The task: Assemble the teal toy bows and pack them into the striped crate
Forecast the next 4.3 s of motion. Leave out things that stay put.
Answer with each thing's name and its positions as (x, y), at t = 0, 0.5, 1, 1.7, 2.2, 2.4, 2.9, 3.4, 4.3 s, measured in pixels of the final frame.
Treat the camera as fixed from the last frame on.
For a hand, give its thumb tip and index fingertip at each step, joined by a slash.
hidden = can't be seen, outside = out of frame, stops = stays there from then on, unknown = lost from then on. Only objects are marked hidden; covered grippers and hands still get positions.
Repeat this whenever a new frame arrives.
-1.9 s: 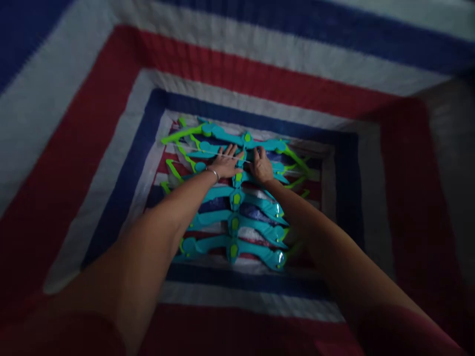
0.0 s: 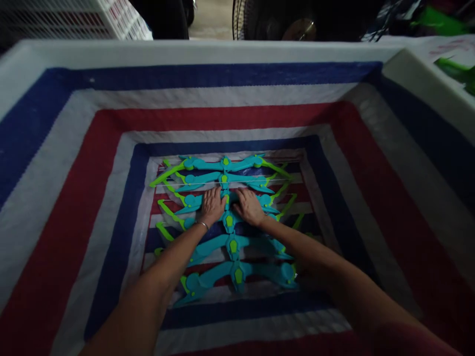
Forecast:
right hand: (234, 208)/(234, 196) (233, 195)/(235, 188) (232, 179)/(232, 166) (243, 248)/(237, 233) (243, 249)/(234, 235) (243, 250)/(235, 235) (237, 182)/(236, 175) (234, 183)/(234, 176) unknown

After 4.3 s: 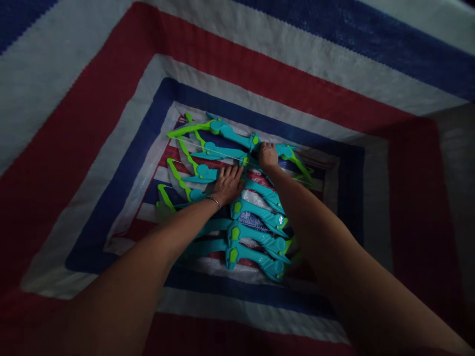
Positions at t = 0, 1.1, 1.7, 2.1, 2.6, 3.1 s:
left hand: (242, 181)/(242, 167) (242, 172)/(240, 157) (238, 165)/(239, 158) (242, 167)/(238, 157) (241, 167)/(240, 164) (245, 176)/(246, 159)

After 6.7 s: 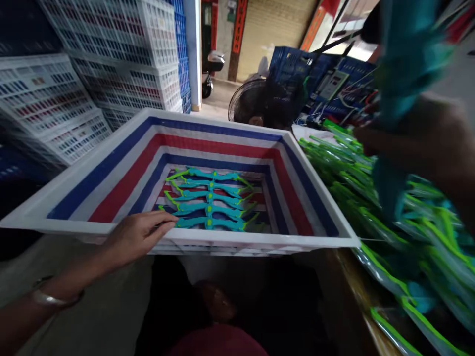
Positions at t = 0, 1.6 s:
teal toy bow with green tips: (405, 84) (208, 249)
left hand: (173, 222)/(177, 222) (201, 250)/(201, 245)
right hand: (347, 130)/(349, 123) (222, 257)/(230, 262)

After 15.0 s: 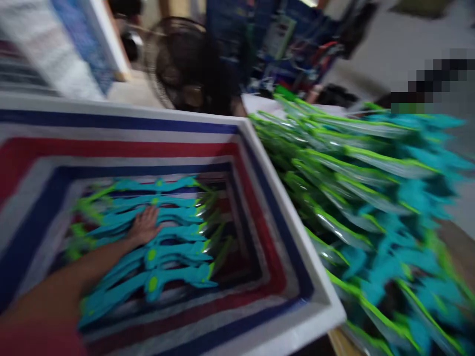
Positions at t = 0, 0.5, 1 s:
left hand: (169, 221)/(166, 208) (160, 228)/(157, 213) (163, 227)/(159, 211)

